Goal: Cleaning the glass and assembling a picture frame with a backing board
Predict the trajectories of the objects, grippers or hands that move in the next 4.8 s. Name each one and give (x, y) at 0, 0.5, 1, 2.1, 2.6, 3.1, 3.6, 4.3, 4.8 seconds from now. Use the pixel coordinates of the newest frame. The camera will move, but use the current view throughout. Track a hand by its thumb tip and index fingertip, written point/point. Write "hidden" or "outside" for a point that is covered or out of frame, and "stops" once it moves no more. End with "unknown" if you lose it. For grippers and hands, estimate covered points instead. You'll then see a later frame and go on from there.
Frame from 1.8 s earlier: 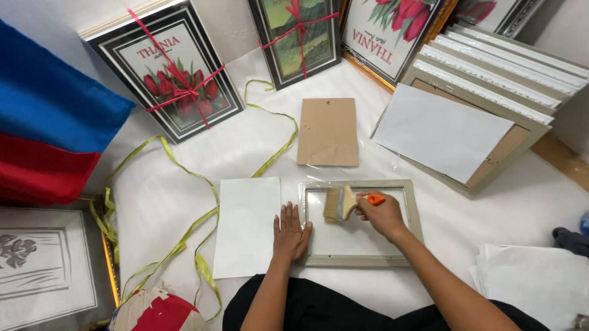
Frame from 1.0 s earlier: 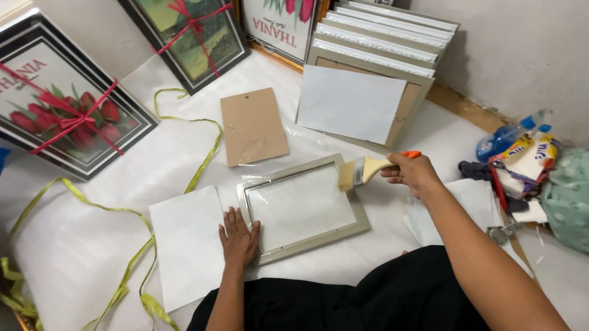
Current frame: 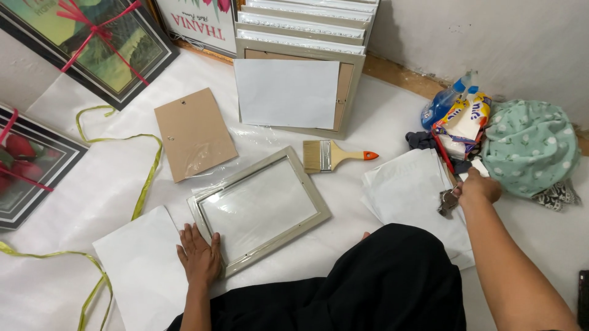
small folded white tissue: (478, 168) (481, 154) (356, 135) (225, 230) (225, 219) (223, 215) (243, 210) (275, 201) (266, 178)
left hand: (215, 234)/(193, 226) (216, 234)/(192, 226) (214, 237)/(189, 228) (227, 222)/(230, 219) (228, 220)/(233, 216) (223, 220)/(227, 215) (222, 227)/(217, 214) (227, 272)/(183, 243) (222, 272)/(179, 244)
right hand: (474, 168)/(475, 176) (488, 161)/(489, 159) (381, 120)/(373, 133) (244, 213)/(246, 211) (241, 218)/(249, 217) (248, 208)/(251, 209) (254, 204)/(256, 204) (286, 199)/(284, 197) (278, 178)/(280, 177)

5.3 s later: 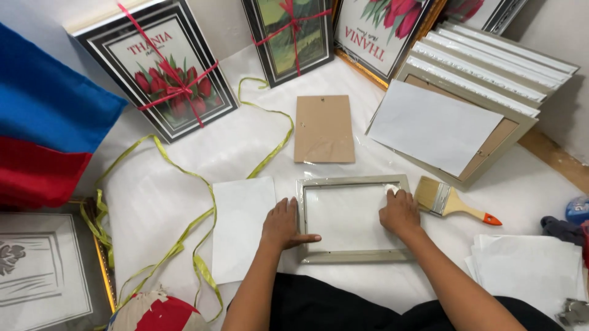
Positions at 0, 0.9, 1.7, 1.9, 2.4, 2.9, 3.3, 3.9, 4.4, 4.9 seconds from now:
small folded white tissue: (391, 189) (365, 188) (359, 190) (390, 188) (324, 197) (346, 198) (393, 195) (310, 212) (396, 205) (313, 217)
left hand: (323, 237)/(293, 200) (322, 247)/(292, 201) (322, 247)/(292, 202) (323, 247)/(293, 202) (318, 248)/(291, 202) (318, 248)/(290, 202) (319, 248)/(291, 202) (295, 238)/(290, 202) (324, 242)/(293, 201) (301, 237)/(292, 201)
right hand: (386, 208)/(392, 193) (351, 211)/(363, 191) (358, 218)/(359, 194) (387, 212)/(390, 191) (315, 218)/(319, 200) (346, 219)/(345, 198) (385, 211)/(393, 194) (299, 232)/(311, 215) (377, 219)/(395, 208) (295, 234)/(311, 212)

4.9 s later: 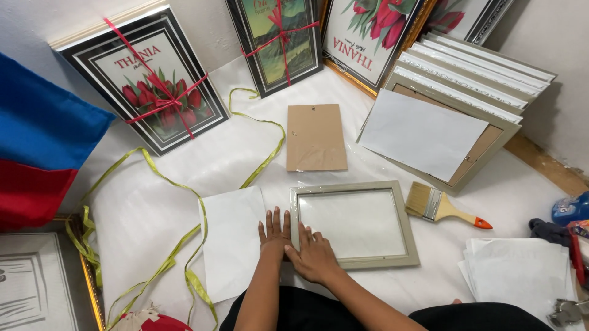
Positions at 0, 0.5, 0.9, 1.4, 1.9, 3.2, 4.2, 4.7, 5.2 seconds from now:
small folded white tissue: (306, 229) (384, 228) (359, 237) (340, 242) (386, 238) (367, 228) (359, 229) (363, 232) (373, 232)
left hand: (294, 249)/(285, 213) (314, 257)/(284, 213) (315, 248)/(286, 214) (314, 245)/(285, 214) (316, 246)/(286, 215) (317, 243)/(287, 213) stops
right hand: (288, 247)/(303, 224) (359, 250)/(382, 227) (332, 259)/(352, 237) (320, 265)/(337, 242) (355, 253)/(380, 238) (341, 249)/(361, 231) (328, 253)/(341, 230) (333, 254)/(347, 231) (350, 249)/(368, 230)

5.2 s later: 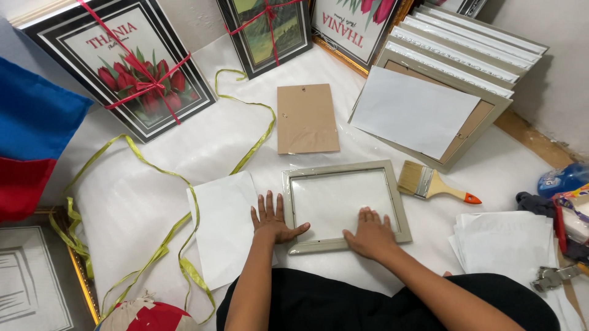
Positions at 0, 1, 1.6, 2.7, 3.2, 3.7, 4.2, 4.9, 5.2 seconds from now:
small folded white tissue: (367, 211) (388, 207) (374, 211) (379, 204) (389, 212) (313, 219) (296, 183) (317, 218) (315, 219)
left hand: (310, 223)/(280, 196) (310, 224)/(280, 196) (310, 225)/(280, 196) (311, 225)/(280, 196) (310, 224)/(280, 196) (304, 220)/(277, 198) (294, 209)/(277, 198) (285, 212)/(274, 205) (287, 208)/(272, 193)
right hand: (344, 230)/(361, 210) (353, 221)/(381, 208) (335, 229)/(365, 209) (337, 225)/(371, 204) (352, 227)/(378, 219) (303, 249)/(311, 219) (297, 208)/(292, 185) (324, 242)/(316, 218) (321, 244)/(315, 218)

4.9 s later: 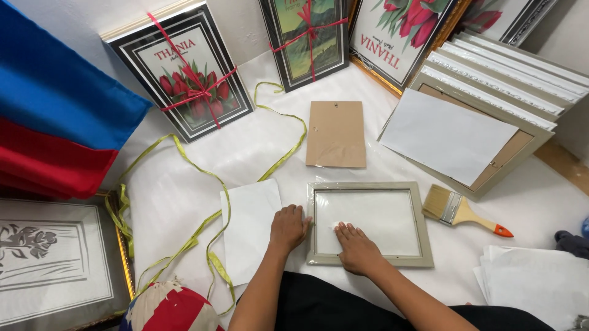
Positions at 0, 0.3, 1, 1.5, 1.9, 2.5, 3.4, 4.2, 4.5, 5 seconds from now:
small folded white tissue: (340, 227) (337, 228) (324, 199) (329, 227) (331, 225) (337, 201) (352, 195) (359, 230) (365, 202) (367, 198)
left hand: (309, 217)/(299, 210) (312, 213)/(298, 197) stops
right hand: (345, 251)/(338, 226) (341, 253)/(337, 227) (319, 217)/(321, 200) (330, 256)/(326, 230) (327, 252)/(329, 225) (337, 226)/(337, 201) (340, 216)/(350, 194) (349, 257)/(360, 230) (352, 226)/(363, 202) (356, 226)/(366, 198)

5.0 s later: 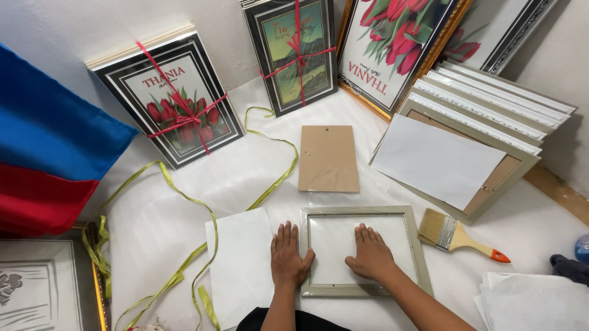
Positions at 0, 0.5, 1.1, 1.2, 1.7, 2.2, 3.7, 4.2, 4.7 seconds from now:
small folded white tissue: (362, 227) (369, 268) (374, 220) (375, 225) (391, 260) (393, 216) (394, 222) (396, 233) (402, 270)
right hand: (351, 257)/(360, 227) (363, 304)/(369, 269) (363, 248)/(371, 219) (367, 254)/(373, 225) (381, 291)/(387, 260) (380, 240)/(389, 215) (401, 233)/(394, 222) (401, 253)/(397, 235) (411, 277)/(408, 276)

